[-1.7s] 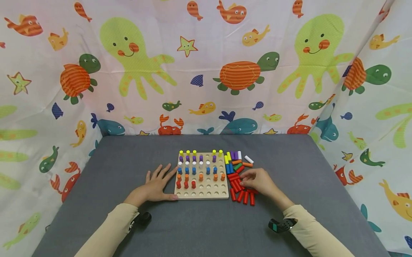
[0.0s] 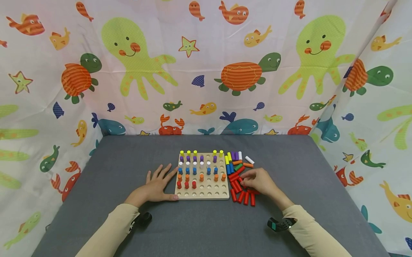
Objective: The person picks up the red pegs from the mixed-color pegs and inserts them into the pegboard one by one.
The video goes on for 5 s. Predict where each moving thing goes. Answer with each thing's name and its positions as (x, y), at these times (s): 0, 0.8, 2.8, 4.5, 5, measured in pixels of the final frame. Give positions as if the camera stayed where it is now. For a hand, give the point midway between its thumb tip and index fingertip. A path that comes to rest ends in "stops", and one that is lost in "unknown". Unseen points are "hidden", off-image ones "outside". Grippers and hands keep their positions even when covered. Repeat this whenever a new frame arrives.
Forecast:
red peg: (241, 181) (235, 174) (203, 180) stops
right hand: (242, 180) (236, 174) (204, 182) stops

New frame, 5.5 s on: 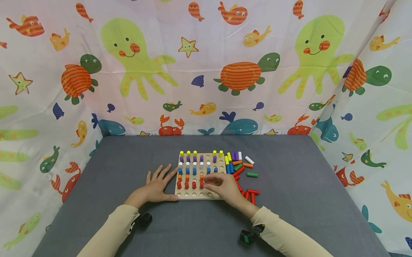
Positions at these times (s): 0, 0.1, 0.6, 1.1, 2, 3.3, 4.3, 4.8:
red peg: (239, 186) (239, 186) (239, 186) (239, 186) (239, 186) (238, 182) (234, 180) (227, 180)
right hand: (205, 182) (206, 182) (220, 177) (239, 173) (238, 182) (239, 183) (236, 181) (228, 181)

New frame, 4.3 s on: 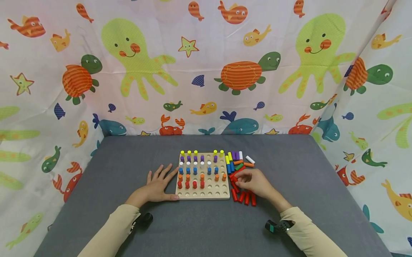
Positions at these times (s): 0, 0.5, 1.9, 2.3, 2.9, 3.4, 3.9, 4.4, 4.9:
red peg: (234, 179) (227, 179) (213, 182) (211, 182) stops
right hand: (237, 180) (228, 181) (213, 183) (211, 183) (211, 183) (212, 183) (223, 181) (243, 182) (252, 187)

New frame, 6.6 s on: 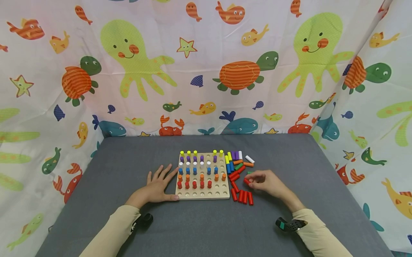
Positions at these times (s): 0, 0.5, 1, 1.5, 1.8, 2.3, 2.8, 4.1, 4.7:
red peg: (247, 181) (241, 180) (233, 179) (227, 178) (223, 180) (219, 181) (218, 182) stops
right hand: (248, 181) (242, 181) (233, 180) (227, 180) (224, 181) (219, 182) (218, 183) (219, 182) (227, 181)

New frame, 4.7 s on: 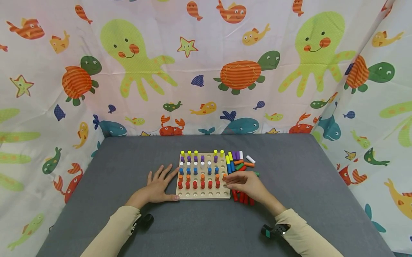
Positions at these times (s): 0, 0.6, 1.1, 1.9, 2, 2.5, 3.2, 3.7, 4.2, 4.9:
red peg: (243, 169) (243, 169) (243, 169) (243, 169) (243, 169) (243, 172) (243, 173) (242, 173) (237, 173) (229, 176)
right hand: (228, 181) (242, 181) (247, 173) (245, 168) (244, 168) (242, 171) (240, 173) (240, 173) (238, 172) (230, 176)

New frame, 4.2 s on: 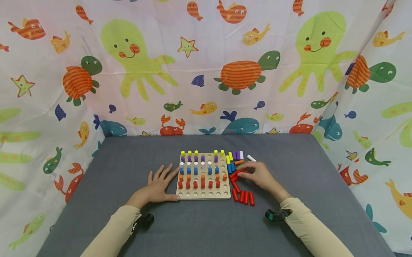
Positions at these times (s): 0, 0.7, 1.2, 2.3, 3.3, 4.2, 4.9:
red peg: (237, 173) (230, 176) (227, 178) (226, 182) stops
right hand: (238, 172) (230, 177) (228, 178) (227, 182) (233, 176) (236, 184) (235, 185)

